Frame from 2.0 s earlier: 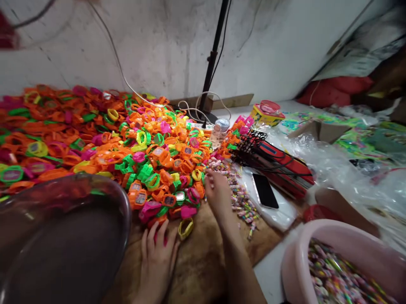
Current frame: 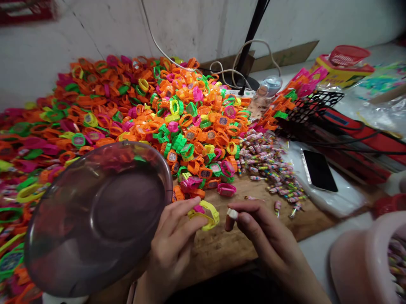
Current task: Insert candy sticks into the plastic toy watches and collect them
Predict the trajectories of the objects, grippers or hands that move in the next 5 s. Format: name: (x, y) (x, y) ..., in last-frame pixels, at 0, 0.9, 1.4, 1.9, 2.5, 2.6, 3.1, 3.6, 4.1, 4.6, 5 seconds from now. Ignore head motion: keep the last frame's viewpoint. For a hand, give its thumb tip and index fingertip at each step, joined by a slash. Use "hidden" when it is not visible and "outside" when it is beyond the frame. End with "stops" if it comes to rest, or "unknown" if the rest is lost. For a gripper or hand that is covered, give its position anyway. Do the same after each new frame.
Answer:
yellow toy watch: (206, 215) (194, 222) (182, 220) (111, 204) stops
wrapped candy stick: (232, 215) (213, 225) (201, 229) (113, 185) stops
pink toy watch: hidden (197, 206) (197, 206) (196, 205) (209, 217) (208, 217) (204, 223) (203, 225) (197, 232) (106, 208) (106, 208)
wrapped candy stick: (254, 199) (254, 199) (254, 199) (247, 199) (224, 220) (223, 220) (220, 227) (217, 232) (207, 232) (123, 196) (123, 196)
orange toy watch: (178, 193) (178, 193) (178, 193) (178, 193) (178, 193) (178, 193) (178, 193) (178, 193) (178, 193) (197, 212) (213, 228)
left hand: (191, 227)/(207, 223) (188, 251)/(202, 231) (161, 239)/(176, 222) (202, 208)/(193, 200) (208, 219)/(214, 202) (208, 220)/(214, 204) (200, 232)/(208, 216) (199, 232)/(206, 215) (191, 245)/(200, 231) (169, 236)/(187, 208) (210, 232)/(213, 214)
right hand: (239, 214)/(228, 211) (204, 230)/(209, 239) (205, 233)/(206, 220) (243, 200)/(241, 200) (221, 220)/(217, 217) (220, 221)/(217, 218) (216, 230)/(208, 222) (211, 232)/(209, 220) (202, 236)/(189, 232) (276, 208)/(278, 205) (237, 223)/(226, 211)

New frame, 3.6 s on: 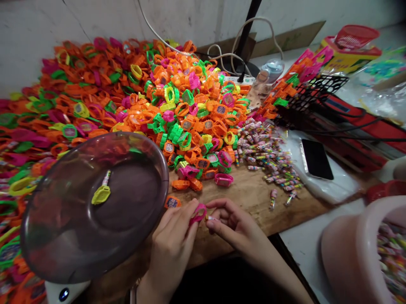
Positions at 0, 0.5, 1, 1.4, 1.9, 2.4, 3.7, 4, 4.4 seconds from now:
pink toy watch: (199, 214) (193, 221) (99, 201) stops
wrapped candy stick: (210, 220) (201, 220) (112, 186) (112, 186) (112, 186) (112, 186) (112, 186) hidden hidden
orange toy watch: (173, 203) (173, 203) (194, 211) (209, 217) (212, 218) (201, 224) (162, 256) (142, 227) (114, 184)
wrapped candy stick: hidden hidden hidden (225, 207) (226, 212) (215, 225) (183, 256) (121, 179) (118, 172)
left hand: (195, 220)/(201, 204) (186, 233)/(195, 219) (165, 226)/(183, 198) (205, 220)/(208, 203) (207, 225)/(211, 202) (195, 222)/(204, 209) (145, 250)/(152, 231) (140, 211)/(143, 187) (191, 192)/(192, 195)
right hand: (206, 220)/(204, 209) (197, 224)/(185, 221) (271, 196)/(273, 194) (232, 211)/(221, 200) (229, 215)/(216, 206) (212, 230)/(202, 214) (182, 255)/(166, 272) (253, 173)/(249, 164) (250, 175)/(248, 170)

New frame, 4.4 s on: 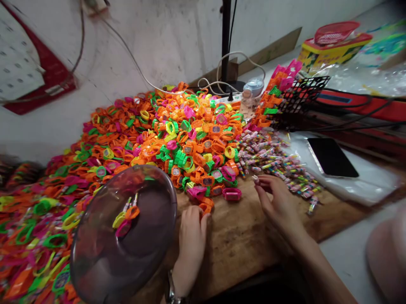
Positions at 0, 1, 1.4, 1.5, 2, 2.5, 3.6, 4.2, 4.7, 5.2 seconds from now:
orange toy watch: (193, 211) (195, 228) (139, 225) (124, 216) (145, 202) stops
wrapped candy stick: (256, 179) (213, 225) (169, 214) (144, 205) (140, 203) (135, 201) stops
orange toy watch: (207, 203) (207, 203) (207, 203) (207, 203) (210, 210) (198, 213) (191, 229) (190, 233) (199, 248) (153, 236)
wrapped candy stick: hidden hidden hidden hidden (246, 170) (228, 209) (210, 224) (208, 232) (208, 251) (174, 224)
left hand: (201, 211)/(204, 213) (196, 232)/(188, 217) (151, 231)/(128, 218) (159, 224)/(128, 209) (209, 214)/(211, 211) (202, 224)/(210, 215) (193, 241)/(201, 232) (188, 247)/(197, 238) (189, 269)/(199, 254) (153, 249)/(158, 235)
right hand: (255, 187)/(253, 182) (213, 232)/(218, 232) (215, 217)/(218, 199) (246, 191)/(246, 176) (250, 174)/(250, 175) (231, 209)/(221, 198) (209, 229)/(197, 228) (205, 236)/(192, 225) (204, 260)/(196, 256) (221, 230)/(213, 212)

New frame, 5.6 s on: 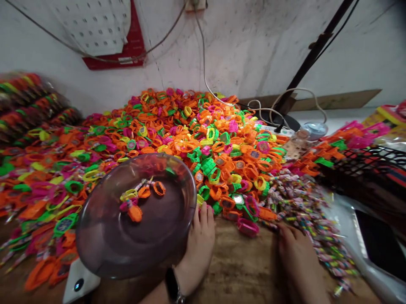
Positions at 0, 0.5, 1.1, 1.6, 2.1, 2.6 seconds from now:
pink toy watch: (214, 221) (223, 232) (221, 239) (223, 251) (215, 239) (217, 241)
wrapped candy stick: (270, 225) (259, 224) (237, 238) (229, 239) (223, 239) (222, 242)
left hand: (205, 225)/(213, 209) (219, 229)/(220, 219) (229, 245)/(227, 223) (225, 258)/(229, 233) (218, 243)/(221, 224) (219, 246)/(221, 223)
right hand: (284, 237)/(275, 226) (262, 228)/(261, 225) (247, 247)/(252, 244) (222, 270)/(210, 260) (233, 249)/(226, 227) (225, 254)/(224, 230)

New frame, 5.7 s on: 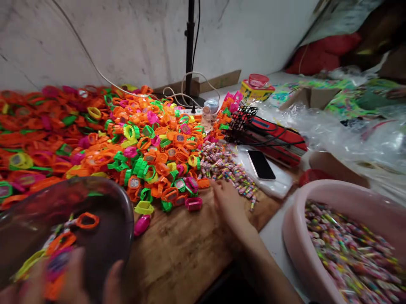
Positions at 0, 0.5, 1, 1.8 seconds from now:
pink toy watch: (193, 203) (193, 203) (193, 203) (200, 225)
wrapped candy stick: hidden hidden (222, 196) (213, 214)
right hand: (214, 193)/(208, 183) (221, 178)/(216, 175) (219, 193)/(221, 188) (215, 218)/(206, 208)

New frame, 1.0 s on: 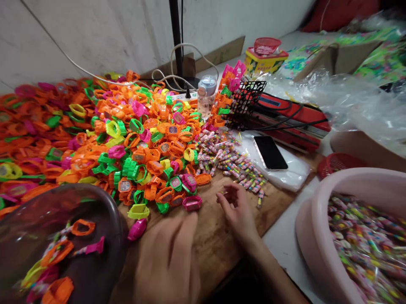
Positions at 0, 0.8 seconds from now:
pink toy watch: (192, 203) (196, 233)
wrapped candy stick: (223, 195) (209, 225)
left hand: (189, 228)/(198, 209) (189, 245)/(198, 237)
right hand: (220, 192)/(222, 185) (212, 230)/(200, 219)

